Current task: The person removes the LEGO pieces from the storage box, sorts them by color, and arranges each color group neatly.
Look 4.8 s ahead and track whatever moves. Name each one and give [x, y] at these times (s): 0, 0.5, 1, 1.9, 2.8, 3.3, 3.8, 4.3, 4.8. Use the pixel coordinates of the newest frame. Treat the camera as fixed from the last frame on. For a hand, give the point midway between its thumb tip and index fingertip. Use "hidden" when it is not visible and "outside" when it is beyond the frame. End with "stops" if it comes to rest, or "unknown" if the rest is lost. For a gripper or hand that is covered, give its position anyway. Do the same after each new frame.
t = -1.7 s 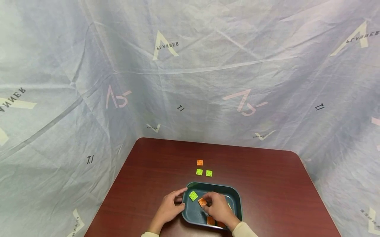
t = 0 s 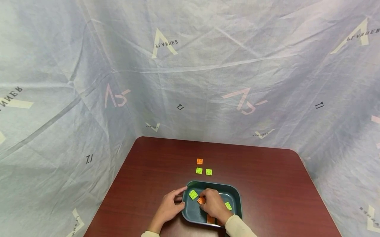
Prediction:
orange square LEGO piece: [201, 201] [203, 200] [203, 199] [207, 188] [210, 171] [210, 168] [211, 163] stops
right hand: [200, 202] [201, 202] [202, 201] [205, 189] [209, 173] [210, 168] [211, 164] stops

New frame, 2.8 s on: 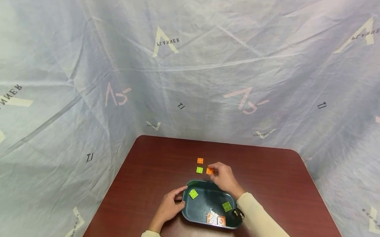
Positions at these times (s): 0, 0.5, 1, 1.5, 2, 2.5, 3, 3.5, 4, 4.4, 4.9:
orange square LEGO piece: [210, 171] [211, 167] [212, 162] stops
right hand: [209, 172] [210, 168] [211, 164] [211, 162] [210, 163] [209, 163] [209, 162] [209, 160] [208, 163] [205, 171] [199, 184]

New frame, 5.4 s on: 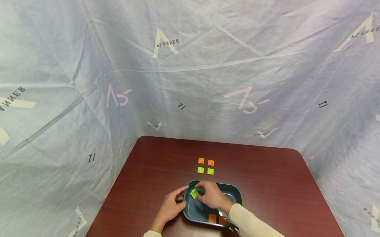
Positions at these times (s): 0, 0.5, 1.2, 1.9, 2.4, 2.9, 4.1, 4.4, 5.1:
lime green square LEGO piece: [195, 194] [195, 194] [194, 194] [195, 194] [195, 194] [200, 189] [215, 171] [217, 169] [219, 168]
right hand: [196, 193] [195, 196] [192, 195] [193, 196] [192, 195] [198, 190] [215, 172] [216, 170] [219, 169]

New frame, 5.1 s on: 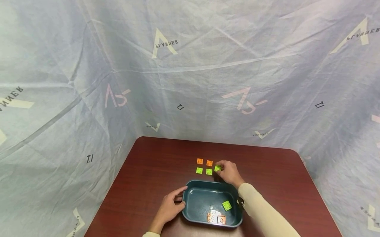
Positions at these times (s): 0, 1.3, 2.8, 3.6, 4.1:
right hand: [217, 169] [219, 173] [217, 170] [212, 186] [211, 206]

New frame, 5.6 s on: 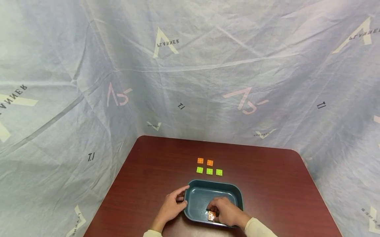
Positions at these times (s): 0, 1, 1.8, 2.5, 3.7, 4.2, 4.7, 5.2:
orange square LEGO piece: [212, 215] [212, 206] [216, 197] [222, 179] [220, 162] stops
right hand: [211, 216] [210, 208] [214, 199] [220, 182] [219, 163] stops

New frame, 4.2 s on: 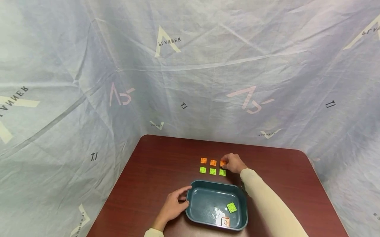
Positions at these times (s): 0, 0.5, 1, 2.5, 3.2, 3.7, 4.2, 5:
right hand: [223, 164] [223, 164] [223, 163] [225, 182] [225, 203] [222, 216] [222, 223] [224, 224]

